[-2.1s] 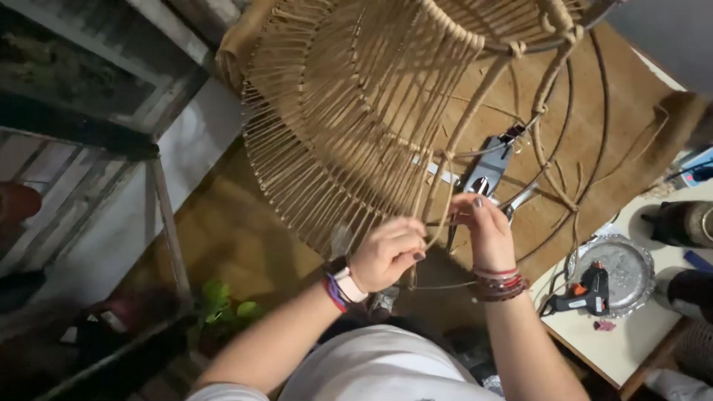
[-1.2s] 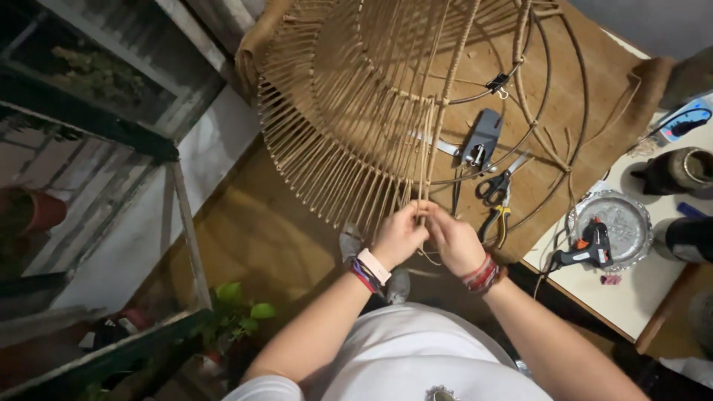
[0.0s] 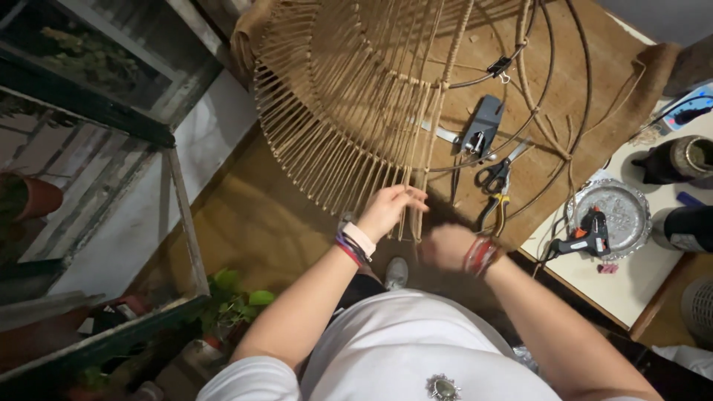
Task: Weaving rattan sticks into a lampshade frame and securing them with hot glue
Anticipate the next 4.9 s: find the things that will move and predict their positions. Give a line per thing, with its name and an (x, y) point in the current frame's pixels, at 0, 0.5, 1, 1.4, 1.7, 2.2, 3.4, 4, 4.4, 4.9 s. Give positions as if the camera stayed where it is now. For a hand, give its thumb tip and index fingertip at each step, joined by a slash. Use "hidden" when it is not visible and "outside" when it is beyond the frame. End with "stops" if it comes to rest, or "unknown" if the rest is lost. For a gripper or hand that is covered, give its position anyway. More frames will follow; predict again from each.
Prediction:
long tan rattan weaving strand: (414, 223) (413, 206) (412, 194) (425, 172) (437, 154) (426, 109) outside outside outside (458, 20)
left hand: (411, 194)/(424, 198) (403, 194)/(424, 194) (403, 198)/(413, 184) (380, 184)/(397, 151) (391, 187)/(405, 149) (428, 140)/(425, 148) outside outside outside (464, 83)/(486, 70)
right hand: (422, 259)/(428, 262) (438, 220)/(425, 226) (423, 192)/(429, 196) (441, 173)/(441, 166) (465, 71)/(451, 57) (423, 70)/(428, 80) (457, 47)/(451, 45) (425, 91)/(446, 81) (425, 91)/(441, 79) (444, 85)/(434, 91)

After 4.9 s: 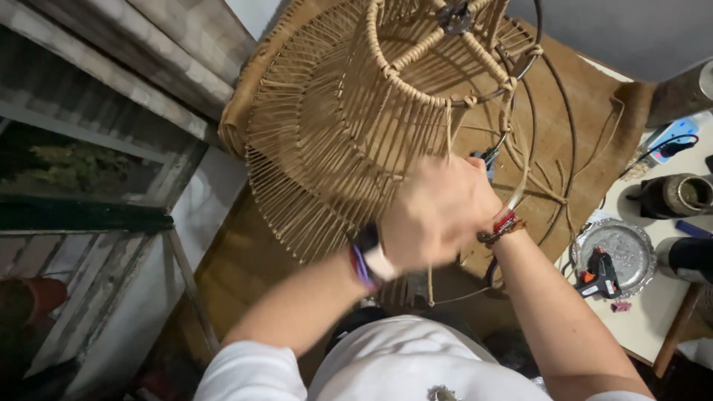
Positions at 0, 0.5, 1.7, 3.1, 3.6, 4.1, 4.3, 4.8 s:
long tan rattan weaving strand: (449, 139) (432, 169) (439, 254) (461, 237) (457, 85) (483, 97) (488, 214) (457, 202)
left hand: (469, 222)/(489, 213) (409, 228)/(401, 210) (445, 243)/(430, 217) (423, 194)/(436, 148) (453, 119)/(455, 107) (484, 120)/(490, 120) (460, 230)/(452, 235) (455, 203)/(473, 196)
right hand: (441, 184)/(431, 186) (462, 234)/(454, 230) (460, 280)/(466, 227) (502, 145)/(480, 127) (471, 100)/(450, 67) (482, 113)/(492, 128) (498, 157)/(477, 151) (467, 240)/(463, 244)

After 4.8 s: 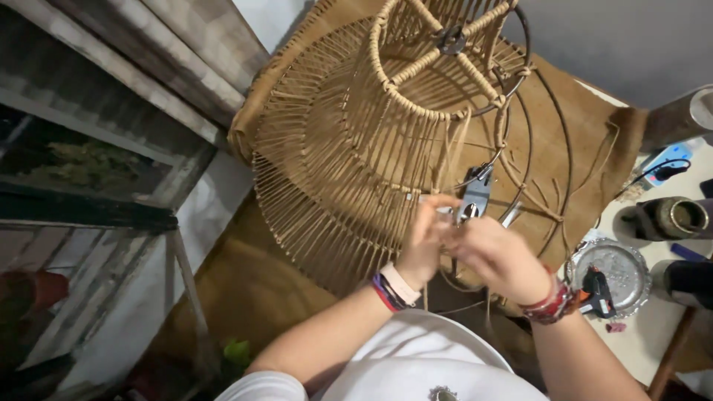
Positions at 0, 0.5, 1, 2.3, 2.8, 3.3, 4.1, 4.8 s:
long tan rattan weaving strand: (448, 212) (448, 240) (439, 241) (451, 170) (475, 187) (426, 201) (432, 262) (442, 253)
left hand: (447, 213)/(463, 206) (430, 225)/(444, 227) (426, 221)/(438, 224) (416, 211)/(427, 210) (423, 233)/(416, 227) (412, 226)/(419, 234) (404, 247)/(412, 232) (408, 240)/(417, 228)
right hand: (456, 248)/(453, 252) (444, 266)/(448, 263) (446, 268)/(454, 269) (475, 123)/(492, 108) (430, 268)/(436, 264) (430, 274)/(437, 272) (445, 282)/(455, 274) (418, 200)/(440, 185)

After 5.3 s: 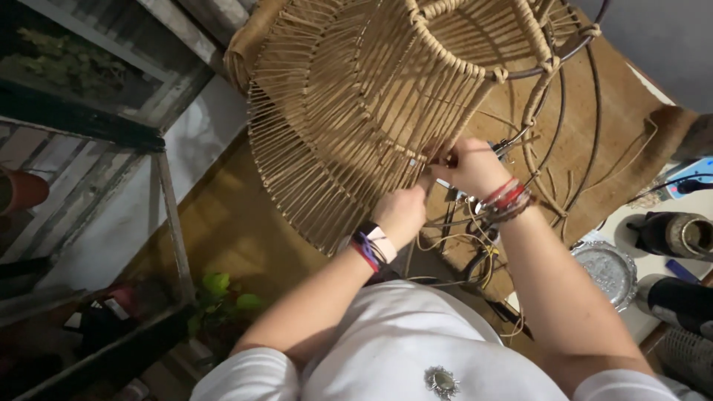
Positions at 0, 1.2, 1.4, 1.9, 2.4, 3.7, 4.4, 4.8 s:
long tan rattan weaving strand: (446, 237) (455, 222) (440, 211) (443, 195) (423, 257) (409, 267) (411, 271) (433, 287)
left hand: (420, 204)/(420, 205) (451, 161)/(452, 154) (425, 197)/(426, 204) (433, 214)/(435, 221) (409, 237)/(402, 215) (406, 234)/(405, 225) (417, 240)/(422, 234) (412, 234)/(416, 236)
right hand: (427, 178)/(447, 171) (475, 160)/(469, 99) (456, 196)/(459, 176) (474, 167)/(451, 151) (463, 220)/(456, 215) (467, 218)/(450, 207) (421, 293)/(423, 294) (455, 251)/(438, 243)

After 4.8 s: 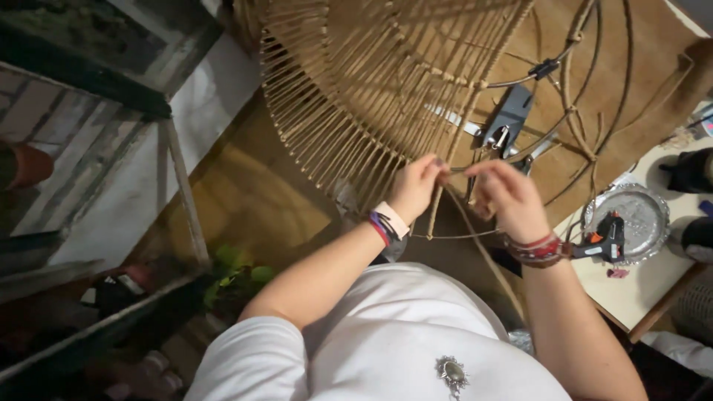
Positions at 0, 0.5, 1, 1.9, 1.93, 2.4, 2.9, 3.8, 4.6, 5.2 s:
long tan rattan weaving strand: (466, 217) (439, 179) (429, 183) (433, 179) (433, 179) (418, 208) (473, 225) (472, 232) (446, 290) (425, 229)
left hand: (441, 166)/(445, 169) (433, 178)/(439, 194) (421, 205)/(424, 187) (436, 192)/(434, 191) (437, 193)/(434, 196) (411, 224)/(415, 210) (442, 166)/(454, 168) (436, 235)/(433, 237) (421, 238)/(425, 236) (421, 234)/(422, 227)
right hand: (492, 175)/(472, 168) (455, 178)/(458, 157) (432, 169)/(448, 162) (430, 183)/(437, 172) (428, 185)/(434, 173) (455, 161)/(449, 150) (541, 214)/(524, 219) (531, 211)/(516, 214) (472, 297)/(471, 296) (465, 270)/(458, 256)

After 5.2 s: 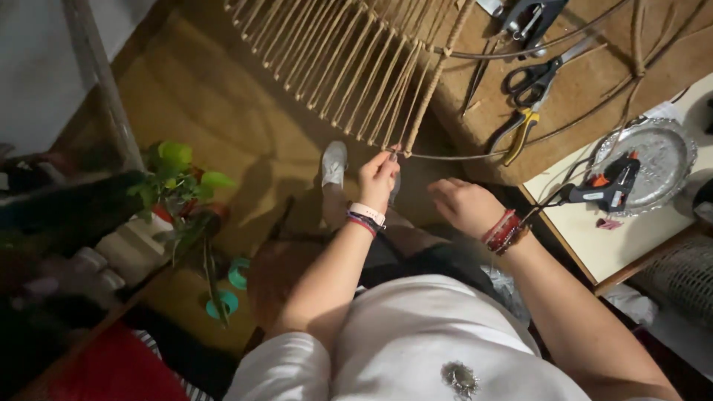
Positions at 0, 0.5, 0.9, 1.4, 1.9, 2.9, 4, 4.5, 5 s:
long tan rattan weaving strand: (399, 150) (397, 131) (405, 125) (398, 174) (415, 163) (375, 167) (429, 26) (425, 75) (461, 158)
left hand: (393, 156)/(395, 148) (395, 139)/(396, 134) (400, 93)/(398, 77) (382, 174)/(392, 185) (391, 194)/(374, 194) (392, 133)/(398, 135) (429, 42)/(426, 33) (419, 80)/(418, 82) (378, 144)/(379, 119)
right hand: (436, 205)/(432, 187) (422, 152)/(417, 145) (398, 138)/(397, 134) (393, 263)/(385, 254) (400, 223)/(402, 203) (412, 207)/(400, 208) outside/(427, 20) (436, 73)/(430, 71) (557, 99)/(544, 81)

